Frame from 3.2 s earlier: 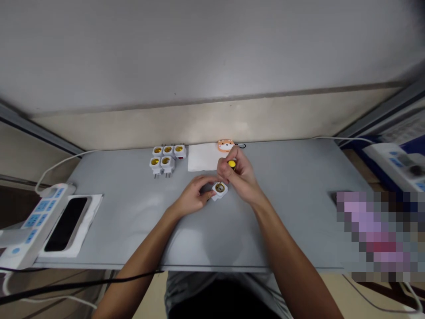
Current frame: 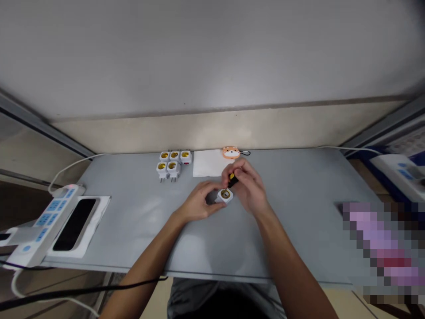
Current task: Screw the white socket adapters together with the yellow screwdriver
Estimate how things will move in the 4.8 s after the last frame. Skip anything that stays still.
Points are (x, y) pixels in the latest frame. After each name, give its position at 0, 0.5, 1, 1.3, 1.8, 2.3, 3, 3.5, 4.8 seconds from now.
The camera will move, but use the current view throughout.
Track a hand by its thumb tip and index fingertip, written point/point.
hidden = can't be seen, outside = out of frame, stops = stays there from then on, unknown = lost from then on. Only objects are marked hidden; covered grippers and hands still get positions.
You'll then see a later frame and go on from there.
yellow and black screwdriver: (232, 179) (250, 171) (236, 179) (236, 178) (244, 164) (260, 156) (256, 161) (273, 160) (327, 173)
white socket adapter: (225, 196) (225, 194) (225, 194) (225, 195) (214, 186) (187, 167) (185, 170) (182, 176) (287, 163)
white socket adapter: (165, 156) (165, 156) (165, 156) (165, 156) (165, 156) (165, 156) hidden hidden (257, 151)
white socket adapter: (186, 156) (186, 156) (186, 156) (186, 156) (186, 156) (186, 156) (185, 156) (185, 163) (283, 150)
left hand: (225, 204)/(225, 189) (227, 203)/(226, 189) (226, 203)/(227, 187) (226, 202)/(226, 188) (214, 191)/(214, 178) (188, 171)/(184, 161) (185, 163)/(184, 151) (181, 171)/(185, 161) (289, 162)/(281, 148)
right hand: (233, 170)/(232, 176) (243, 166)/(245, 172) (239, 168)/(237, 175) (239, 168)/(242, 177) (254, 156)/(246, 155) (275, 151)/(268, 151) (269, 150)/(260, 154) (291, 150)/(281, 154) (358, 170)/(340, 172)

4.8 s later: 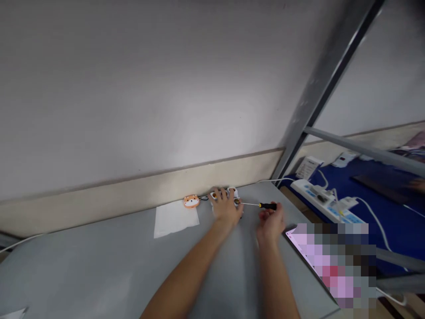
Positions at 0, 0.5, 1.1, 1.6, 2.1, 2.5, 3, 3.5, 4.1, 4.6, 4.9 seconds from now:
yellow and black screwdriver: (265, 206) (264, 205) (230, 202) (194, 232) (192, 243) (190, 242) (188, 240) (187, 241) (188, 237) (186, 238) (186, 240)
left hand: (239, 201)/(232, 189) (218, 190)/(221, 186) (154, 250)/(158, 257) (191, 273)/(194, 246) (194, 267)/(195, 248) (193, 264)/(194, 248) (194, 264)/(195, 244) (193, 265)/(194, 244) (193, 265)/(194, 246) stops
right hand: (279, 200)/(272, 203) (280, 199)/(270, 201) (226, 201)/(226, 196) (193, 221)/(192, 221) (184, 241)/(184, 241) (183, 239)/(182, 239) (187, 236)/(180, 234) (193, 228)/(188, 237) (192, 226)/(190, 230) (185, 237)/(187, 236) (189, 229)/(186, 235)

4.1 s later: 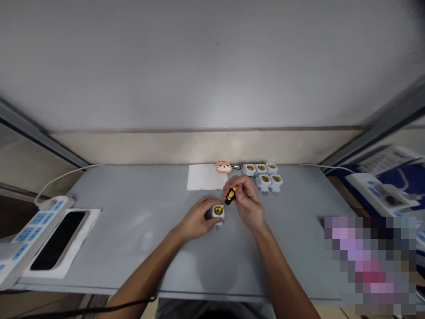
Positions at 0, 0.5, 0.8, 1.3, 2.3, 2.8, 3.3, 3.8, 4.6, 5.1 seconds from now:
yellow and black screwdriver: (230, 196) (231, 196) (229, 198) (229, 199) (231, 198) (233, 197) (229, 201) (229, 198) (236, 197) (240, 197)
left hand: (221, 220)/(225, 205) (222, 219)/(224, 208) (222, 219)/(224, 207) (222, 219)/(225, 206) (222, 218)/(224, 215) stops
right hand: (237, 187)/(232, 190) (231, 194)/(230, 195) (234, 189)/(228, 194) (234, 190)/(233, 194) (235, 193)/(229, 194) (244, 186)/(231, 191) (236, 194)/(228, 199) (234, 194)/(230, 197) (233, 196)/(233, 197) (238, 195)/(238, 196)

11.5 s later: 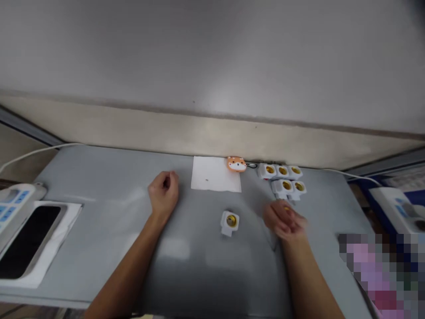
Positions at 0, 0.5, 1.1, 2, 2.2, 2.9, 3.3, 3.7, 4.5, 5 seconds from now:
yellow and black screwdriver: (282, 217) (290, 208) (270, 201) (280, 194) (273, 196) (254, 211) (257, 207) (273, 213) (263, 230) (262, 228)
white socket adapter: (230, 222) (233, 220) (223, 209) (218, 208) (216, 214) (212, 241) (209, 244) (211, 238) (224, 224) (224, 225)
left hand: (173, 172)/(177, 180) (238, 232)/(236, 217) (230, 215)/(225, 202) (222, 217)/(219, 200) (220, 223)/(217, 206) (217, 248)/(213, 235) (217, 248)/(210, 239) (219, 245)/(212, 234) (231, 235)/(227, 219) (230, 233)/(226, 219)
right hand: (291, 213)/(292, 226) (308, 201)/(315, 189) (280, 182)/(290, 169) (297, 179)/(299, 174) (293, 183)/(292, 177) (271, 191)/(268, 187) (273, 186)/(273, 187) (296, 192)/(300, 196) (265, 225)/(258, 233) (276, 214)/(274, 223)

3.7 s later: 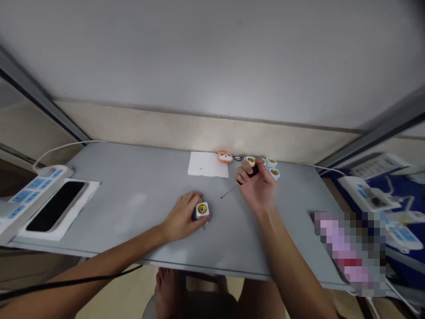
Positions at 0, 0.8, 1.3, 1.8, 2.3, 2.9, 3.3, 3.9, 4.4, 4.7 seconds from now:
yellow and black screwdriver: (244, 179) (232, 182) (234, 184) (235, 183) (225, 179) (224, 176) (216, 182) (225, 174) stops
white socket adapter: (202, 211) (213, 200) stops
left hand: (208, 217)/(203, 209) (218, 208)/(216, 197) (217, 207)/(215, 198) (217, 207)/(215, 199) (218, 208)/(217, 194) (216, 207)/(216, 200) (216, 207)/(215, 200) (216, 208)/(217, 196) stops
right hand: (257, 162)/(259, 164) (234, 178)/(229, 184) (242, 174)/(241, 179) (243, 172)/(241, 179) (228, 166)/(226, 174) (222, 171)/(220, 176) (224, 169)/(212, 182) (233, 161)/(224, 170) (230, 164)/(222, 173) (227, 167)/(226, 172)

